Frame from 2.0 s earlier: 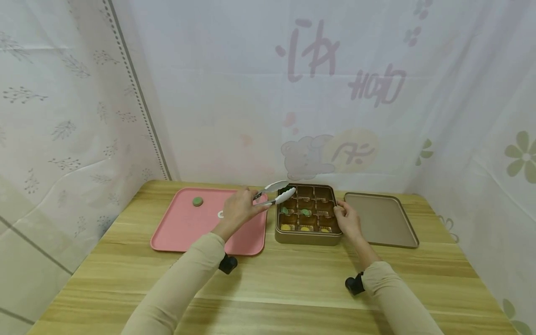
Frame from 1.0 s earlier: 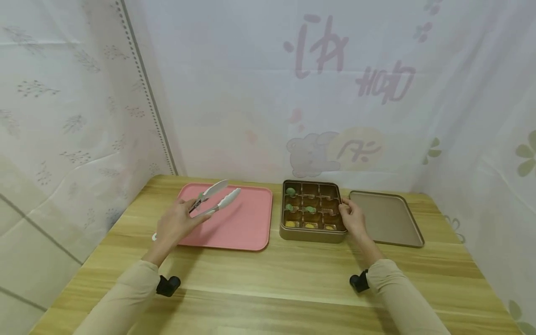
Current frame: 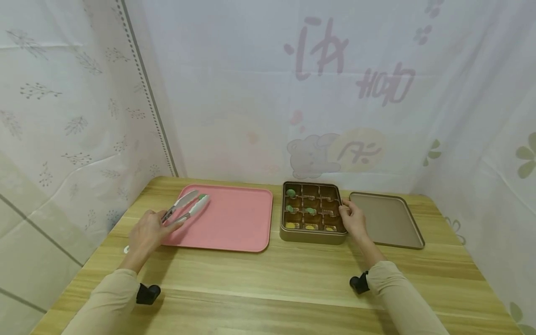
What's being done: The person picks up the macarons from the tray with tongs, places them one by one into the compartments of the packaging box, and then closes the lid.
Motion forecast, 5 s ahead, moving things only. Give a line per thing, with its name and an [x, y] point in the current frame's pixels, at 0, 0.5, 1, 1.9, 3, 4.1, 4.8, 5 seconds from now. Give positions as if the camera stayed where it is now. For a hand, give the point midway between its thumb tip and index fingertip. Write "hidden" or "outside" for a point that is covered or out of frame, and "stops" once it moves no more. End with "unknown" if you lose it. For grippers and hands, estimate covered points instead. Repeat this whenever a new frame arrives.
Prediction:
white-tipped metal tongs: [170, 219] [171, 219] [171, 219] [174, 216] [253, 198] [282, 199] [277, 200] [260, 201]
green macaron: [201, 197] [201, 197] [202, 196] hidden [276, 185] [309, 187] [310, 197] [310, 197]
left hand: [167, 221] [169, 221] [169, 218] [173, 216] [253, 198] [280, 204] [277, 201] [262, 200]

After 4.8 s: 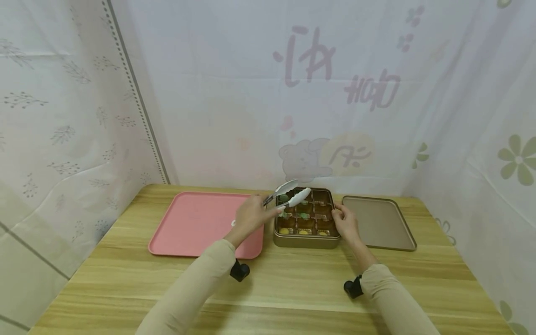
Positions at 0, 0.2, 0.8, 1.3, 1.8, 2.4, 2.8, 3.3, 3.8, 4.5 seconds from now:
white-tipped metal tongs: [270, 206] [253, 207] [149, 233] [101, 268] [99, 272] [103, 264] [111, 264] stops
left hand: [270, 207] [255, 206] [147, 232] [93, 262] [93, 266] [121, 239] [248, 226] [337, 235] [354, 225] [350, 219]
right hand: [329, 207] [329, 208] [329, 208] [329, 208] [329, 208] [334, 208] [370, 215] [409, 223] [408, 226] [405, 230]

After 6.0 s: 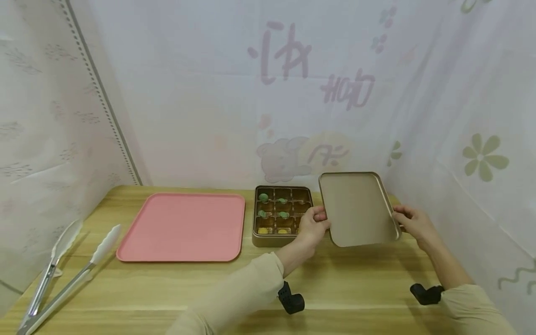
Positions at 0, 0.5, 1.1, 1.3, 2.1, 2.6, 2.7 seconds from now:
gold square box lid: [358, 208] [345, 199] [334, 194] [330, 195] [294, 205] [288, 205] [288, 204]
left hand: [324, 216] [306, 208] [285, 203] [279, 200] [250, 200] [249, 204] [250, 205]
right hand: [387, 211] [379, 205] [359, 200] [354, 200] [322, 202] [313, 204] [312, 204]

